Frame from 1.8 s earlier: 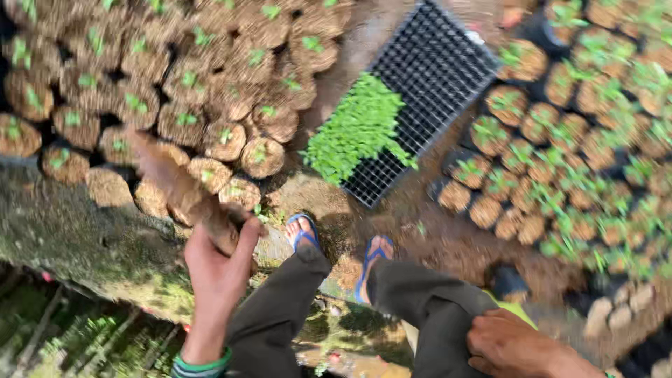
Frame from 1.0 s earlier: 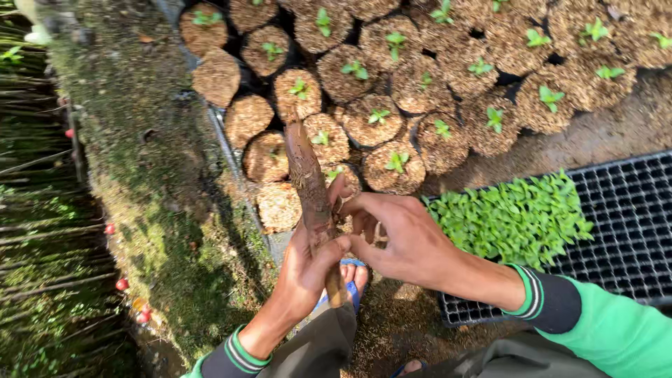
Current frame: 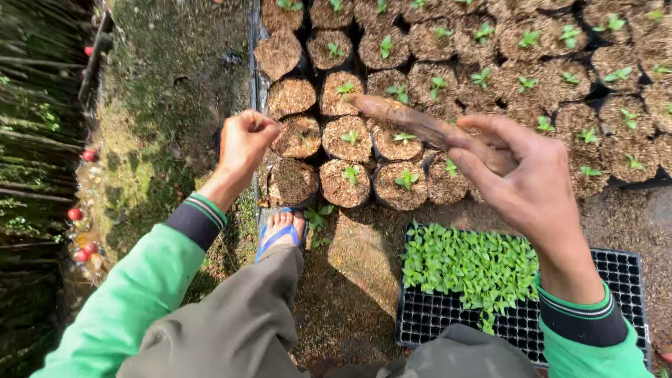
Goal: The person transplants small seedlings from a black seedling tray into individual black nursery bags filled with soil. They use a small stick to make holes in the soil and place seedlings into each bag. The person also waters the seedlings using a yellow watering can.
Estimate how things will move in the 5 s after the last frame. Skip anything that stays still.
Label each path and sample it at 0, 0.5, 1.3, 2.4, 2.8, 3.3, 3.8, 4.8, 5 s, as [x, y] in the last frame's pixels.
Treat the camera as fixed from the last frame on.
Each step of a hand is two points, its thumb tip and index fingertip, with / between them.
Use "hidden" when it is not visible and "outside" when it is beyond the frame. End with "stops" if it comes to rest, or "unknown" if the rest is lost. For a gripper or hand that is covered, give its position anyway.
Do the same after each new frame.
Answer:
pointed wooden stick: [433, 129] [280, 45] [263, 46] [281, 80] [280, 74] hidden hidden [408, 179] [415, 221]
small metal fork: hidden [237, 104] hidden hidden hidden hidden [273, 173] [252, 166] [247, 164]
left hand: [275, 129]/[273, 136] [246, 96]/[248, 105] [263, 76]/[264, 62] [254, 126]/[264, 106] [257, 138]/[268, 124] [269, 149]/[271, 143] [283, 172]/[281, 165] [274, 174]/[274, 164] [264, 156]/[258, 140]
right hand: [451, 159]/[455, 129] [284, 37]/[285, 16] [263, 23]/[263, 19] [280, 72]/[280, 71] [283, 73]/[285, 69] [280, 131]/[288, 133] [270, 161]/[269, 153] [412, 180]/[412, 164] [428, 225]/[423, 211]

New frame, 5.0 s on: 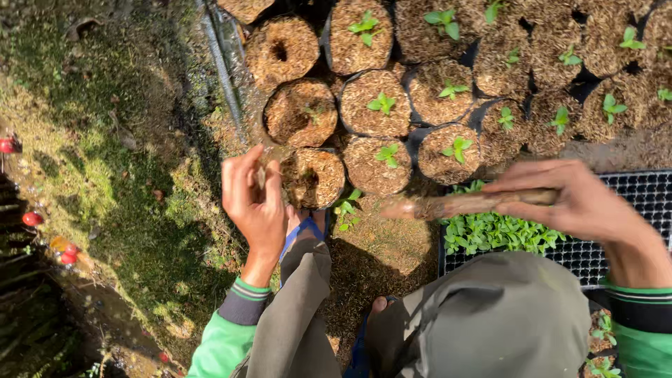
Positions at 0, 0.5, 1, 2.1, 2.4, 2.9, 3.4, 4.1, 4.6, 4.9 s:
pointed wooden stick: [470, 203] [375, 247] [387, 263] stops
small metal fork: [258, 181] [556, 210] [653, 328] [543, 284] [535, 278] [560, 321] outside outside outside outside
green seedling with soil plug: hidden hidden hidden hidden hidden [538, 272] [608, 139] outside outside outside
left hand: [276, 163]/[263, 144] [553, 214]/[567, 207] outside [480, 246]/[501, 241] [481, 247]/[500, 241] [518, 227]/[538, 229] [398, 69]/[402, 54] [242, 42]/[234, 11] [247, 44]/outside [235, 46]/[243, 9]
right hand: [495, 214]/[484, 194] [408, 269]/[416, 258] [599, 307]/[610, 294] [538, 273]/[545, 273] [529, 267]/[538, 268] [554, 302]/[549, 298] outside/[656, 175] outside outside outside

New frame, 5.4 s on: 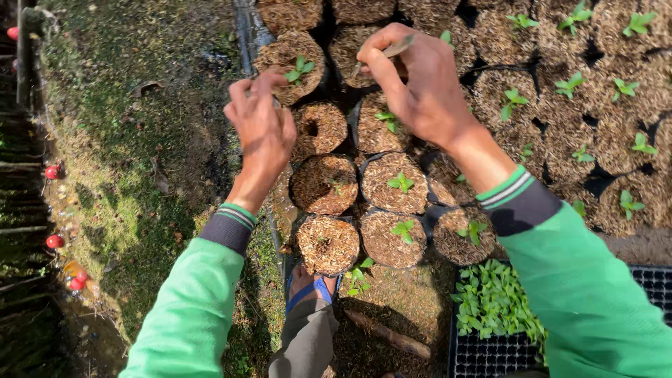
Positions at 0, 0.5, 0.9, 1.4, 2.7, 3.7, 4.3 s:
small metal fork: [384, 55] outside outside outside [660, 317] [341, 118] [383, 120]
green seedling with soil plug: hidden hidden hidden [569, 360] [545, 249] [326, 129] [325, 129]
left hand: [281, 109]/[285, 77] [532, 288]/[558, 266] [558, 338]/[585, 330] [550, 370]/[572, 360] [370, 176]/[366, 177] [317, 161]/[320, 132] [301, 157]/[307, 122]
right hand: [373, 54]/[370, 59] outside/[660, 341] outside outside [652, 323]/[621, 304] [330, 125]/[332, 122] [375, 124]/[371, 123]

